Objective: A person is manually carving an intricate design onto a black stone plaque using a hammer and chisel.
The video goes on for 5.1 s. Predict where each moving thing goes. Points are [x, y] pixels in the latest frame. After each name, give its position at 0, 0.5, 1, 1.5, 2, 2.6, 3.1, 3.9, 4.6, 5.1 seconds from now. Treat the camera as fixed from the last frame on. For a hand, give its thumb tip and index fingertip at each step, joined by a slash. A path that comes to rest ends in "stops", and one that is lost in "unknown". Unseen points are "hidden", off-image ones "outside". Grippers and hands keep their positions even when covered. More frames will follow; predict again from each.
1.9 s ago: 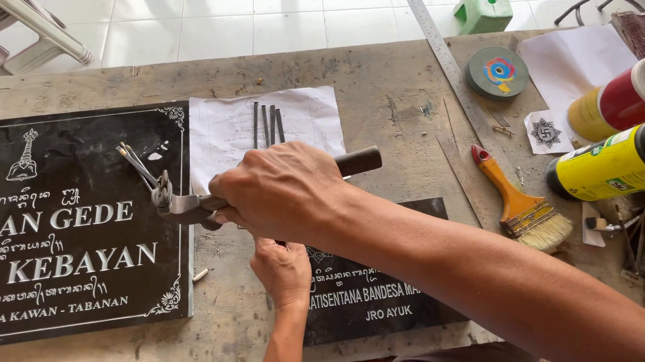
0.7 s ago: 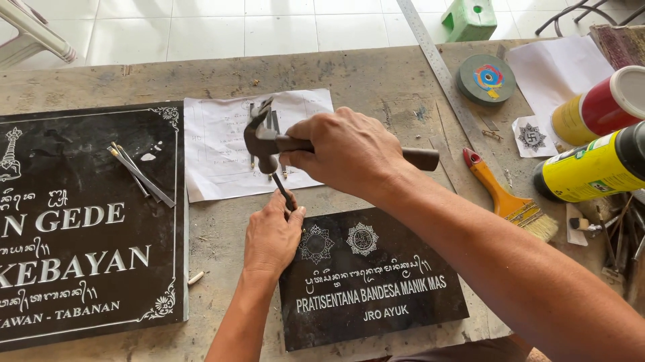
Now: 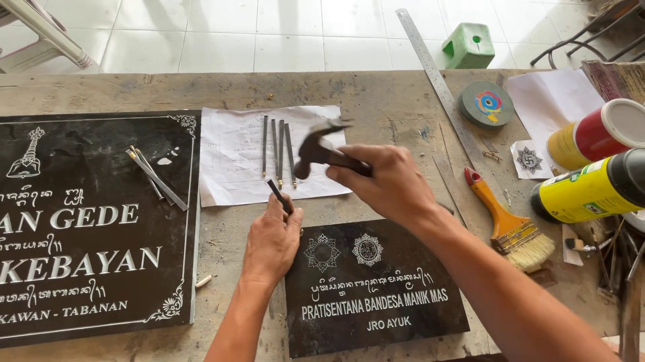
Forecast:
claw hammer with dark handle: [353, 164] [397, 188] [401, 178] [381, 172] [345, 168] [398, 225] [405, 181] [334, 170] [313, 183] [303, 187]
thin dark metal chisel: [281, 198] [324, 207] [333, 207] [325, 201] [299, 205] [324, 204] [326, 204] [301, 207] [292, 220] [290, 224]
left hand: [299, 209]/[297, 213] [327, 223]/[320, 220] [330, 224]/[324, 218] [327, 221]/[320, 216] [309, 215]/[305, 216] [328, 224]/[322, 218] [329, 223]/[322, 219] [317, 219]/[309, 222] [311, 228]/[302, 226] [310, 227]/[301, 227]
right hand: [331, 175]/[331, 158] [380, 195]/[382, 184] [384, 184]/[387, 173] [363, 172]/[365, 160] [326, 174]/[326, 161] [382, 217]/[380, 222] [385, 183]/[388, 171] [308, 172]/[307, 155] [272, 193]/[282, 176] [263, 198]/[272, 180]

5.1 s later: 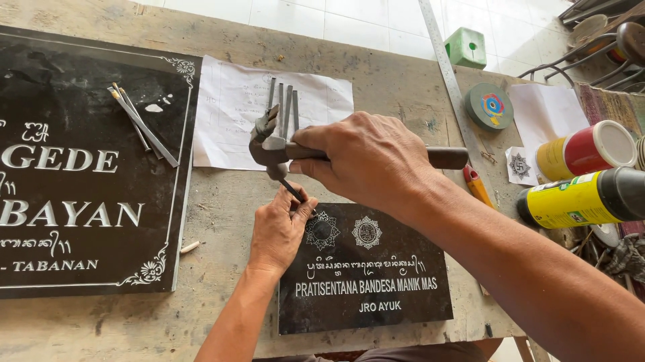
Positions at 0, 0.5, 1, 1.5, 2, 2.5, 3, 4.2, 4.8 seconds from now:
claw hammer with dark handle: [333, 153] [350, 143] [402, 219] [401, 216] [433, 194] [444, 182] [429, 178] [409, 155] [410, 139]
thin dark metal chisel: [295, 194] [301, 184] [274, 207] [330, 181] [334, 186] [338, 182] [343, 189] [329, 183] [332, 176]
left hand: [316, 200]/[307, 199] [315, 199]/[308, 196] [296, 222]/[310, 225] [336, 198]/[328, 195] [336, 200]/[332, 196] [338, 200]/[329, 197] [341, 203]/[334, 198] [334, 198]/[330, 196] [335, 199]/[328, 197]
right hand: [290, 157]/[296, 140] [313, 148]/[318, 132] [387, 208]/[385, 209] [388, 205]/[383, 212] [423, 194]/[415, 191] [427, 183]/[429, 176] [413, 171]/[415, 160] [385, 158]/[387, 147] [389, 144]/[392, 132]

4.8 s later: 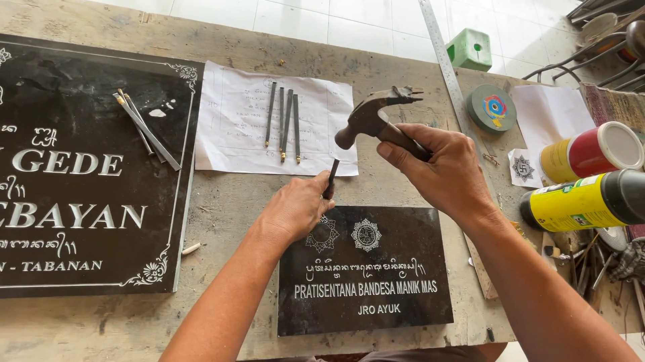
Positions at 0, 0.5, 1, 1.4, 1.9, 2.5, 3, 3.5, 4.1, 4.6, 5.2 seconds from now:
claw hammer with dark handle: [406, 144] [359, 136] [342, 152] [412, 211] [408, 224] [428, 204] [424, 171] [386, 145] [341, 175] [326, 204] [417, 202]
thin dark metal chisel: [331, 180] [308, 185] [303, 190] [390, 309] [249, 201] [342, 191] [341, 190] [321, 184] [296, 204] [295, 230] [321, 209]
left hand: [334, 203]/[326, 201] [322, 200]/[315, 202] [322, 206]/[311, 204] [365, 302]/[375, 270] [271, 207]/[270, 205] [339, 210]/[333, 204] [338, 211]/[332, 205] [331, 205]/[325, 205] [319, 208]/[310, 213] [300, 227]/[301, 224] [311, 223]/[326, 218]
right hand: [385, 148]/[388, 136] [334, 146]/[336, 130] [314, 160]/[317, 137] [397, 208]/[397, 212] [393, 219]/[398, 229] [406, 205]/[407, 201] [399, 171]/[404, 159] [362, 151]/[363, 138] [311, 188]/[313, 167] [296, 219]/[300, 200] [396, 217]/[393, 205]

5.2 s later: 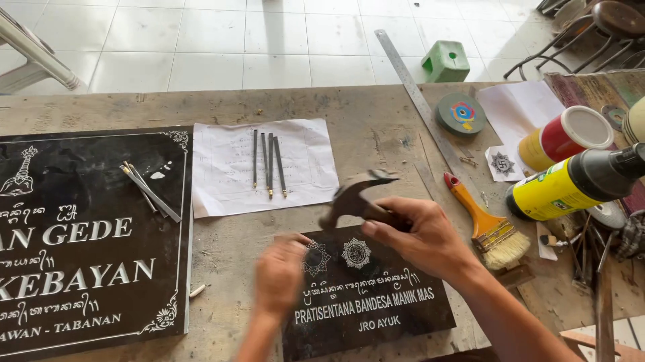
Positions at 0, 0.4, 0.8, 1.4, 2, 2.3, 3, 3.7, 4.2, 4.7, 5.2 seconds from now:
claw hammer with dark handle: [383, 215] [403, 225] [415, 216] [397, 190] [360, 175] [346, 167] [311, 179] [318, 202] [354, 185] [384, 174] [355, 173]
thin dark metal chisel: [309, 235] [322, 219] [339, 212] [334, 213] [319, 208] [310, 208] [291, 217] [274, 229] [316, 213] [327, 208] [311, 207]
left hand: [300, 250]/[314, 242] [319, 235]/[320, 217] [326, 234]/[328, 224] [328, 238]/[324, 230] [322, 232]/[315, 228] [317, 231]/[312, 230] [306, 230]/[299, 232] [292, 228]/[286, 231] [319, 227]/[314, 222] [323, 229]/[319, 224] [316, 226]/[310, 226]
right hand: [365, 232]/[363, 222] [388, 229]/[388, 233] [398, 214]/[397, 208] [380, 192]/[384, 182] [340, 179]/[344, 173] [324, 176]/[326, 172] [283, 187]/[288, 170] [294, 208]/[294, 188] [335, 196]/[335, 179] [365, 176]/[368, 168] [331, 176]/[334, 165]

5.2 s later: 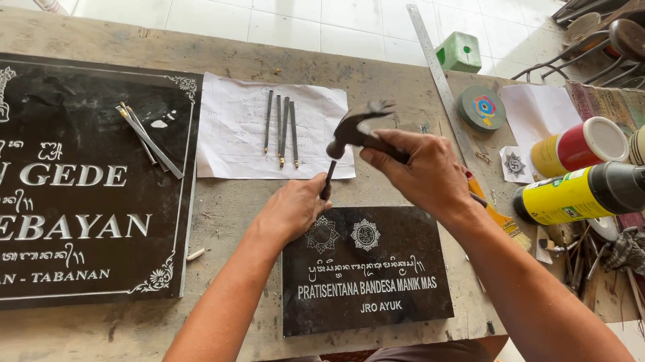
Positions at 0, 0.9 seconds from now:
claw hammer with dark handle: [391, 150] [427, 174]
right hand: [365, 149]/[368, 138] [408, 172]/[409, 163]

